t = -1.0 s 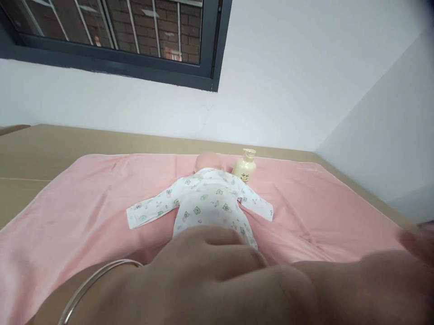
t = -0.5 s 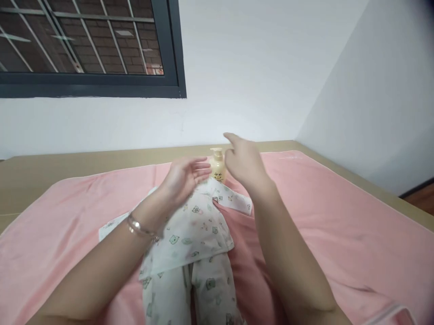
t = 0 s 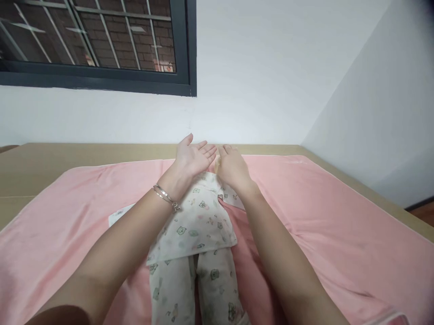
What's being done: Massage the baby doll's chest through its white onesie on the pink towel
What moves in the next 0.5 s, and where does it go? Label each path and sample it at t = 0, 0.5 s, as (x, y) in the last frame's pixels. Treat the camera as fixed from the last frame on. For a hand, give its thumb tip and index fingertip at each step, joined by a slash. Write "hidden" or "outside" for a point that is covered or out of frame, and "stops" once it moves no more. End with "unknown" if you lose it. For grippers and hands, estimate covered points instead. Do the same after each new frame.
left hand: (194, 136)/(207, 143) (144, 146)/(168, 141)

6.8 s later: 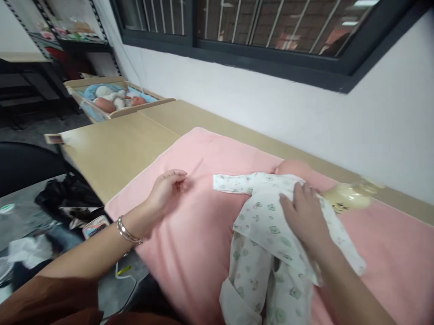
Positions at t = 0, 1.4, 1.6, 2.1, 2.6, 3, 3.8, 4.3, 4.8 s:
left hand: (185, 178)/(184, 174) (285, 186)/(283, 175) (287, 192)/(288, 181) (287, 190)/(286, 179) (286, 179)/(284, 175) (287, 181)/(283, 175) (285, 185)/(282, 180) (285, 186)/(281, 180) (286, 183)/(281, 180)
right hand: (285, 194)/(297, 184) (294, 197)/(297, 184) (296, 187)/(302, 180) (294, 188)/(304, 179) (292, 187)/(302, 178) (293, 194)/(301, 184) (293, 191)/(301, 184) (292, 189)/(299, 178) (295, 191)/(296, 187)

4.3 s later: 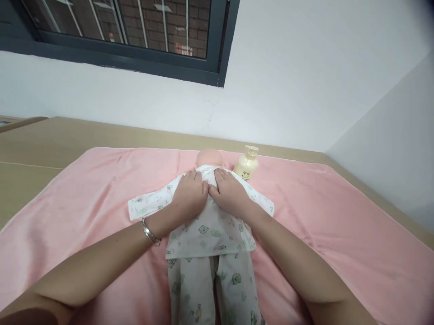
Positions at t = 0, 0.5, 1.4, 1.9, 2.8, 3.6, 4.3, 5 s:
left hand: (205, 184)/(203, 179) (204, 180)/(202, 179) (203, 180)/(204, 173) (197, 179)/(201, 170) (198, 181)/(205, 173) (219, 165)/(206, 141) (230, 128)/(235, 135) (162, 126)/(185, 122)
right hand: (211, 183)/(215, 170) (213, 185)/(215, 180) (208, 188)/(207, 176) (207, 187)/(204, 173) (206, 188)/(206, 172) (241, 169)/(235, 150) (247, 160)/(249, 140) (235, 164)/(244, 147)

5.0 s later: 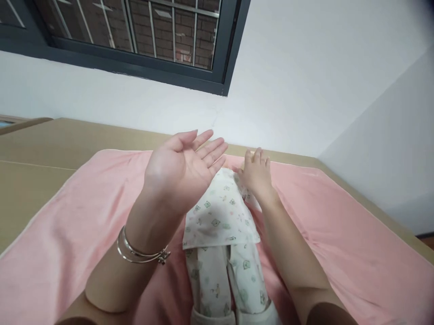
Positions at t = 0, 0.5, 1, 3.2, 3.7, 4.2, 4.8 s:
left hand: (197, 137)/(207, 132) (218, 152)/(234, 152) (195, 153)/(232, 148) (217, 162)/(238, 152) (205, 164)/(210, 167) (202, 168)/(208, 168) (206, 176)/(208, 171)
right hand: (241, 167)/(248, 152) (199, 269)/(214, 172) (189, 288)/(201, 195) (216, 254)/(229, 179) (208, 183)/(208, 175) (211, 185)/(209, 174) (217, 179)/(221, 167)

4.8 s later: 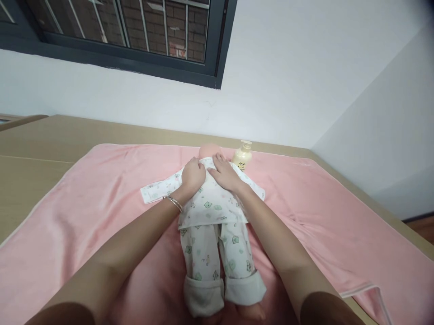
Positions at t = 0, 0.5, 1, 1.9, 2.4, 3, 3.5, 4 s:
left hand: (199, 164)/(201, 160) (207, 169)/(205, 171) (207, 168)/(204, 172) (208, 167)/(205, 169) (208, 171)/(206, 175) (208, 169)/(208, 169) (206, 167)/(204, 167) (191, 153)/(189, 148)
right hand: (209, 168)/(214, 156) (214, 167)/(216, 168) (213, 167)/(215, 164) (214, 169)/(217, 168) (214, 169)/(218, 171) (215, 167)/(215, 165) (215, 168)/(212, 159) (206, 171)/(205, 161)

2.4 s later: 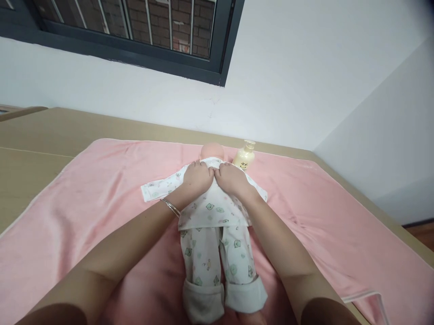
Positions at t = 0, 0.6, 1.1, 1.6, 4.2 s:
left hand: (210, 170)/(208, 174) (210, 168)/(210, 168) (208, 166)/(205, 166) (194, 151)/(191, 146) unknown
right hand: (215, 169)/(220, 170) (217, 167)/(217, 164) (216, 168)/(214, 158) (208, 171)/(207, 160) (189, 249)/(195, 209)

